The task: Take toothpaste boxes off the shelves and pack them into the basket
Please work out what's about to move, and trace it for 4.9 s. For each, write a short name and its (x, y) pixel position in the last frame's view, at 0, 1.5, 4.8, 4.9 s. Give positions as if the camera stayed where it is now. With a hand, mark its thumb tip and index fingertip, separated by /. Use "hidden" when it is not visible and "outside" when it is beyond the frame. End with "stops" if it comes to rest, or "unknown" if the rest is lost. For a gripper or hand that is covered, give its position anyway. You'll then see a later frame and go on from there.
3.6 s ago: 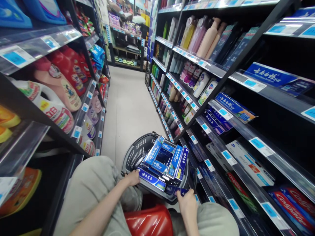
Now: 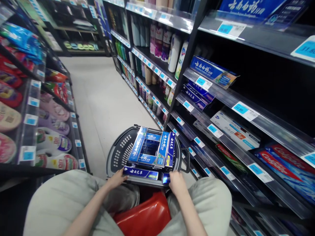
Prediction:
right hand: (175, 180)/(171, 177) (164, 178)/(165, 172) stops

